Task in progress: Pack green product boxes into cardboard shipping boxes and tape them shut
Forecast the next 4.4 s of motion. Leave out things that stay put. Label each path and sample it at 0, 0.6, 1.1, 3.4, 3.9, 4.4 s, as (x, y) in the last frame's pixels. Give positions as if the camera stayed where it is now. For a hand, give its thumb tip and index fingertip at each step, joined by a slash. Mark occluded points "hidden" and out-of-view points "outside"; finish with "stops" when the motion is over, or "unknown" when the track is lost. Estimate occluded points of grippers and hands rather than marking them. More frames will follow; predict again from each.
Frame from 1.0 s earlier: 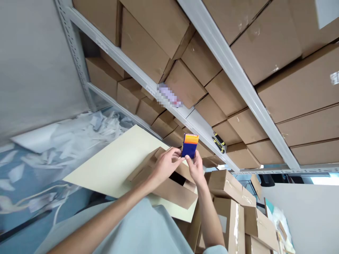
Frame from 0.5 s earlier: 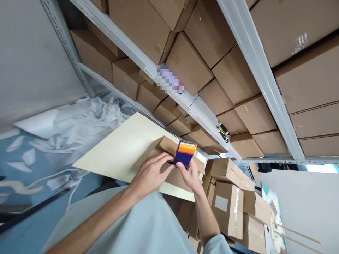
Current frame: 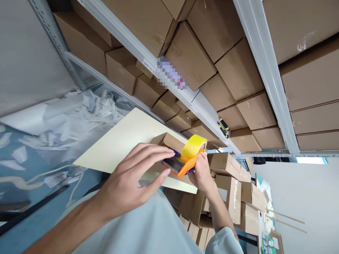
orange and blue tape dispenser with yellow tape: (187, 157) (186, 162) (185, 164) (192, 166) (182, 170) (171, 166)
left hand: (165, 165)/(176, 156) (157, 171)/(171, 166) (152, 171)/(166, 170) (176, 174)/(197, 155) (164, 163)/(169, 144) (161, 148)/(154, 136)
right hand: (189, 165)/(185, 164) (188, 170)/(183, 168) (187, 173)/(181, 170) (193, 178)/(191, 176) (184, 184)/(183, 178) (176, 178)/(183, 176)

